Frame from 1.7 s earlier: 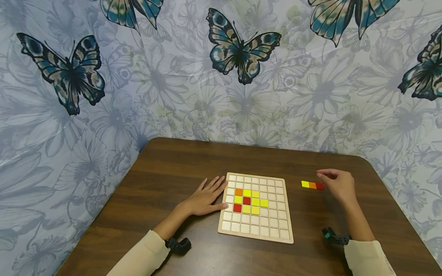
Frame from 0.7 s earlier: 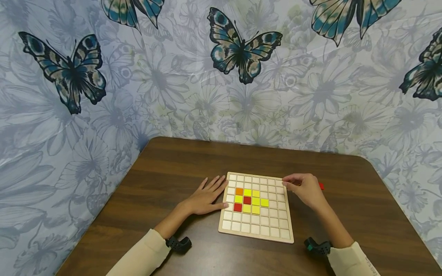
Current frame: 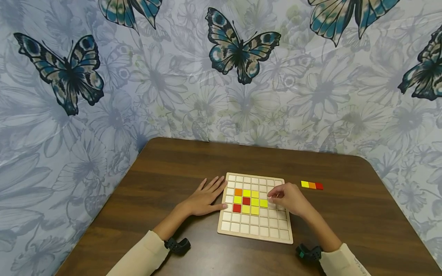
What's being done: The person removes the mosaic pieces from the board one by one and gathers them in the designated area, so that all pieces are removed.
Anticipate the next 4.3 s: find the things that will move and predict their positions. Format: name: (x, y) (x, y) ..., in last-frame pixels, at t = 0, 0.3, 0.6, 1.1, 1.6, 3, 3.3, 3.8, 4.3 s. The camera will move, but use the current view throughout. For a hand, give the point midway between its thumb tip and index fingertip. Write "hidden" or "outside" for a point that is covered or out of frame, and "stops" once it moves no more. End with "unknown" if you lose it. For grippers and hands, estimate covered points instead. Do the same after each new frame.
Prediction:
yellow square mosaic tile: (264, 203) (264, 203) (264, 203) (264, 203) (266, 200) (291, 182) (297, 179) (307, 177) (314, 177)
right hand: (263, 198) (262, 201) (261, 203) (261, 201) (261, 198) (287, 179) (293, 176) (304, 173) (310, 173)

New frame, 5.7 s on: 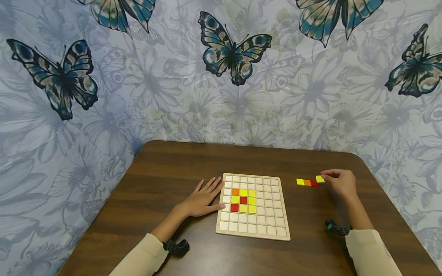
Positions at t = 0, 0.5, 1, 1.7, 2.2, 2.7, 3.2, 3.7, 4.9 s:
right hand: (316, 174) (318, 177) (318, 179) (312, 172) (296, 170) (283, 174) (269, 179) (258, 182) (248, 193)

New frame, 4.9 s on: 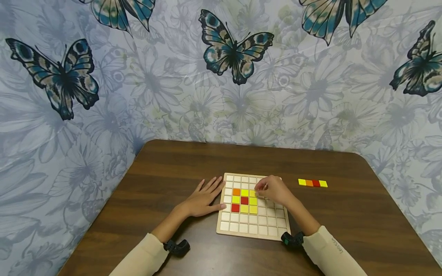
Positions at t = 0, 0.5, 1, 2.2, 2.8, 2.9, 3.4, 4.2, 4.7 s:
yellow square mosaic tile: (253, 193) (253, 194) (253, 194) (258, 191) (266, 183) (267, 183) (274, 178) (285, 174) (299, 175)
right hand: (250, 193) (250, 194) (250, 192) (252, 188) (261, 180) (262, 180) (269, 175) (280, 171) (294, 172)

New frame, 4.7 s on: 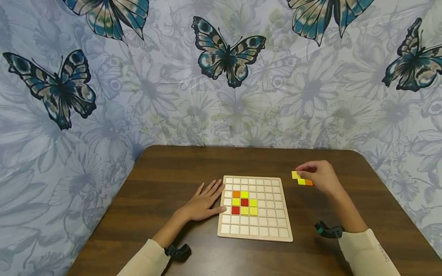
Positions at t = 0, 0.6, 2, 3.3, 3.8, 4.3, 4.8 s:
yellow square mosaic tile: (296, 175) (309, 173) (330, 175) (333, 182) (331, 182) stops
right hand: (291, 171) (305, 170) (326, 171) (329, 178) (327, 179) (327, 179) (324, 170)

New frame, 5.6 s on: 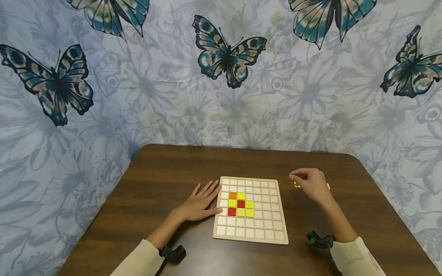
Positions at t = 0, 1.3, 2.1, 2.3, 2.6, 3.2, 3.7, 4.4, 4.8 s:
yellow square mosaic tile: (249, 205) (249, 205) (249, 205) (249, 204) (249, 205) (249, 205) (250, 204) (259, 196) (270, 194)
right hand: (285, 175) (246, 197) (245, 204) (246, 204) (246, 203) (245, 201) (245, 201) (253, 193) (264, 191)

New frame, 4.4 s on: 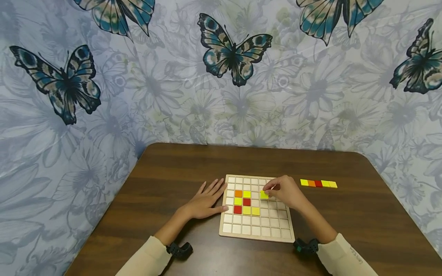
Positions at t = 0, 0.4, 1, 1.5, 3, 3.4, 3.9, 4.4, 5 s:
yellow square mosaic tile: (264, 195) (277, 193) (288, 188) (297, 184) (307, 188) stops
right hand: (259, 192) (270, 190) (283, 185) (293, 180) (302, 185) (302, 186) (302, 186) (303, 183) (295, 181)

